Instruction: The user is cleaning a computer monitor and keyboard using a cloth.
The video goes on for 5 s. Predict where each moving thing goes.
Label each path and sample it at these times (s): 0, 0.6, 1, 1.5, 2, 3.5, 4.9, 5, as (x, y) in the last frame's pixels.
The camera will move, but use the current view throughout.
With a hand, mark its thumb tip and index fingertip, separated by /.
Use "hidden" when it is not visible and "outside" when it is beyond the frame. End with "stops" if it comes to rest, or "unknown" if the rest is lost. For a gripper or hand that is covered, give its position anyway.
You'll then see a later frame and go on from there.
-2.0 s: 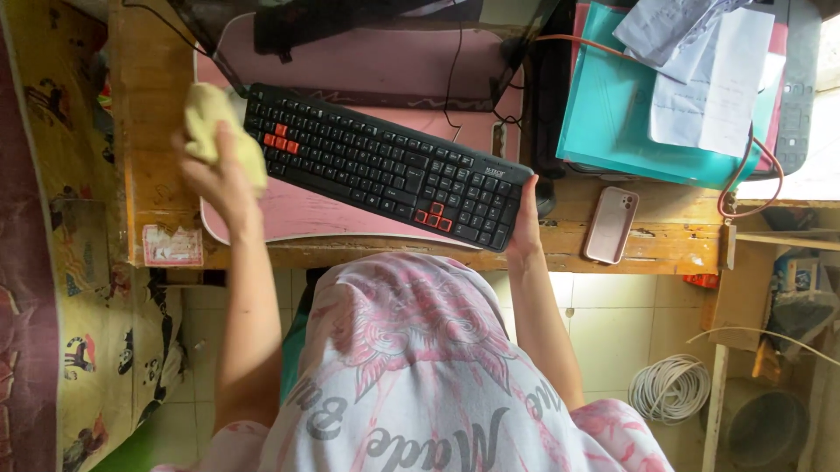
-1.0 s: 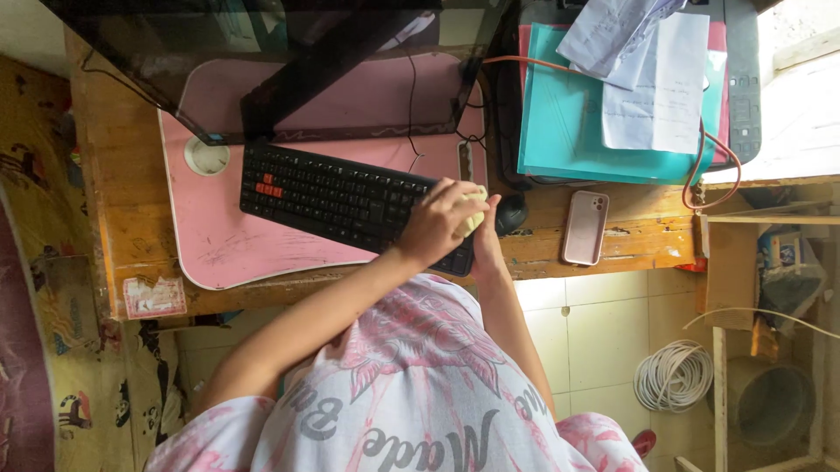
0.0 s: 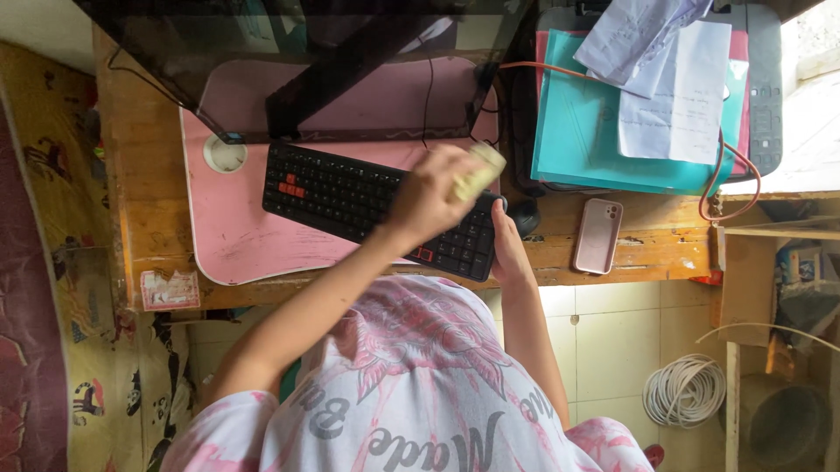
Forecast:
black keyboard with red keys: (381, 210) (378, 212) (375, 204) (384, 200) (372, 192) (379, 185) (424, 174) (420, 184)
yellow cleaning cloth: (478, 173) (397, 175) (320, 149) (255, 142) (447, 190) (249, 184) (424, 44) (440, 43)
left hand: (474, 189)/(479, 164) (391, 181)/(401, 176) (315, 159)/(330, 146) (258, 149)/(248, 134) (449, 215)/(461, 197) (233, 172)/(247, 170) (502, 154)/(500, 58) (515, 139)/(518, 62)
right hand: (499, 202)/(471, 201) (488, 203)/(470, 204) (488, 199)/(468, 199) (497, 190)/(479, 189) (499, 175)/(469, 177) (524, 189)/(489, 189) (528, 100)/(489, 56) (531, 116)/(503, 55)

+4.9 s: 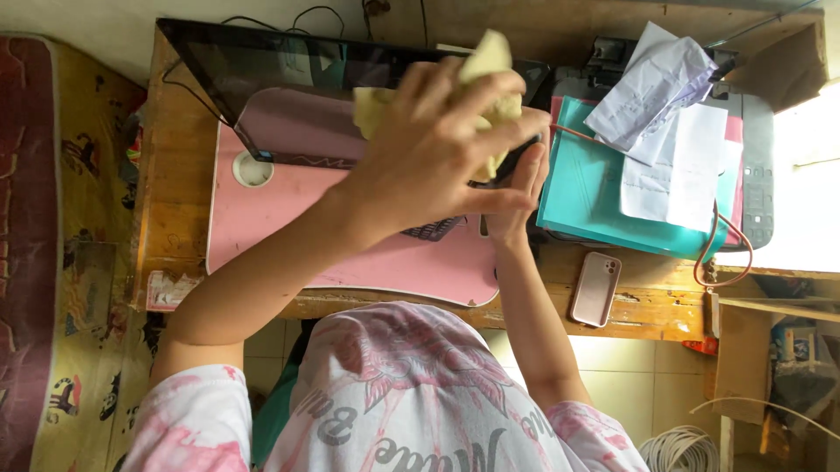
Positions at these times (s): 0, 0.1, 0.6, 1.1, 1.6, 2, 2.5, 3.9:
black keyboard with red keys: (446, 203) (443, 211) (440, 174) (432, 166) (448, 148) (498, 204) (500, 224) (445, 230)
yellow cleaning cloth: (470, 92) (480, 93) (386, 93) (364, 152) (375, 182) (406, 162) (434, 175) (326, 158)
left hand: (525, 188)/(533, 109) (536, 177)/(545, 114) (396, 63)/(400, 60) (372, 151)/(374, 131) (382, 181)/(389, 169) (429, 188)/(433, 173) (467, 198)/(468, 182) (344, 156)/(343, 149)
right hand: (546, 148)/(512, 109) (549, 161)/(526, 110) (540, 162)/(506, 142) (531, 148)/(498, 135) (561, 118)/(530, 106) (664, 214)/(638, 201) (646, 267)/(623, 270) (584, 268)/(569, 286)

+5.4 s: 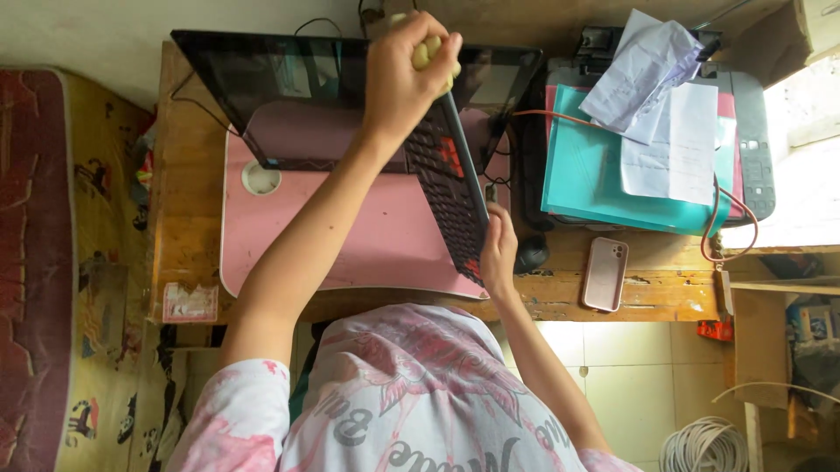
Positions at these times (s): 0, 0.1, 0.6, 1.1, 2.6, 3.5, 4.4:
yellow cleaning cloth: (430, 58) (447, 60) (423, 61) (370, 110) (361, 91) (425, 66) (368, 196)
left hand: (459, 33)/(447, 50) (478, 44)/(462, 60) (439, 49)/(442, 61) (366, 98)/(376, 107) (395, 85)/(390, 78) (463, 84)/(467, 76) (375, 162)/(375, 182)
right hand: (494, 216)/(486, 207) (475, 179)/(480, 157) (452, 124)/(451, 114) (466, 116)/(456, 115) (475, 101)/(458, 109) (468, 110)/(449, 114) (456, 112)/(438, 118)

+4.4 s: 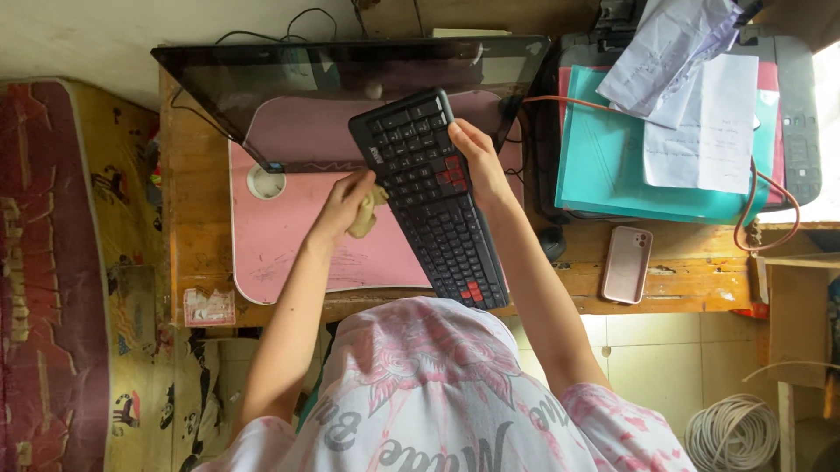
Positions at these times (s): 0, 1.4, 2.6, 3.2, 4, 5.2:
black keyboard with red keys: (433, 199) (464, 177) (431, 190) (428, 174) (432, 166) (449, 160)
yellow cleaning cloth: (366, 211) (392, 266) (433, 91) (336, 126) (362, 151) (389, 142)
left hand: (370, 176)/(373, 196) (371, 235)/(393, 240) (467, 135)/(461, 123) (356, 109)/(341, 103) (371, 136)/(353, 142) (434, 140)/(435, 133)
right hand: (450, 124)/(432, 131) (576, 222)/(555, 180) (501, 151)/(477, 170) (511, 138)/(471, 147) (541, 74)/(492, 87) (544, 63)/(498, 76)

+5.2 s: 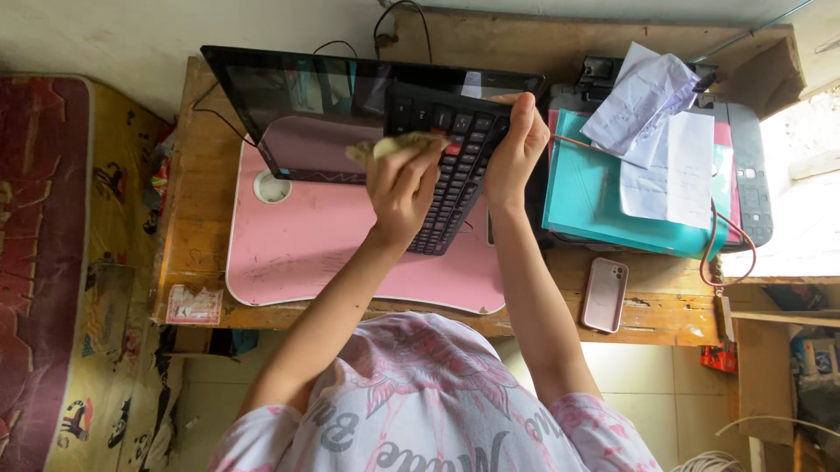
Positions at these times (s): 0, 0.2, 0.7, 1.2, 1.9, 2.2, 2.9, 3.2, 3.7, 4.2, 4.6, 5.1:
black keyboard with red keys: (446, 173) (444, 170) (433, 166) (430, 168) (427, 168) (436, 165) (442, 181) (445, 181) (437, 189) (440, 192) (432, 191) (447, 197)
yellow cleaning cloth: (398, 148) (398, 193) (354, 137) (487, 100) (494, 100) (433, 247) (442, 126) (376, 284) (431, 87) (388, 243) (351, 272) (412, 207)
left hand: (435, 152)/(438, 143) (421, 196)/(425, 187) (357, 119)/(342, 95) (500, 132)/(505, 76) (511, 127)/(510, 103) (434, 254)/(440, 245) (442, 150)/(476, 134) (368, 293)/(390, 288) (428, 108)/(441, 85) (381, 257)/(401, 250) (350, 274)/(342, 265) (406, 203)/(413, 173)
right hand: (529, 98)/(492, 109) (531, 94)/(490, 104) (531, 116)/(485, 111) (520, 127)/(488, 105) (514, 125)/(488, 110) (513, 129)/(483, 115) (517, 129)/(490, 114) (523, 140)/(494, 126) (516, 138)/(485, 123) (509, 137)/(478, 130) (502, 132)/(476, 131) (499, 165)/(503, 134)

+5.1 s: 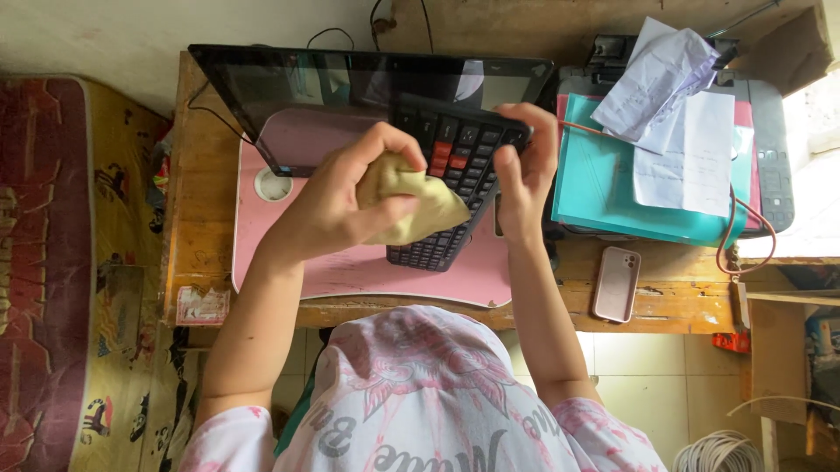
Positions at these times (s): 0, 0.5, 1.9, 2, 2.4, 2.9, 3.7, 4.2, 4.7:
black keyboard with red keys: (449, 186) (436, 198) (433, 204) (433, 205) (442, 197) (422, 197) stops
yellow cleaning cloth: (409, 201) (434, 198) (425, 182) (426, 186) (410, 222) (319, 246) (366, 155) (348, 248) (345, 208)
left hand: (403, 198)/(409, 164) (442, 193)/(459, 139) (376, 174)/(364, 172) (377, 183)/(363, 183) (366, 189)/(357, 176) (326, 181)/(312, 157) (351, 176)/(375, 141) (355, 178)/(374, 141) (340, 160)/(357, 141)
right hand: (504, 150)/(507, 114) (458, 188)/(463, 169) (448, 178)/(459, 166) (445, 181)/(456, 168) (458, 182)/(452, 157) (516, 135)/(476, 135) (522, 142)/(482, 139) (530, 144)/(488, 141) (530, 140)/(487, 141)

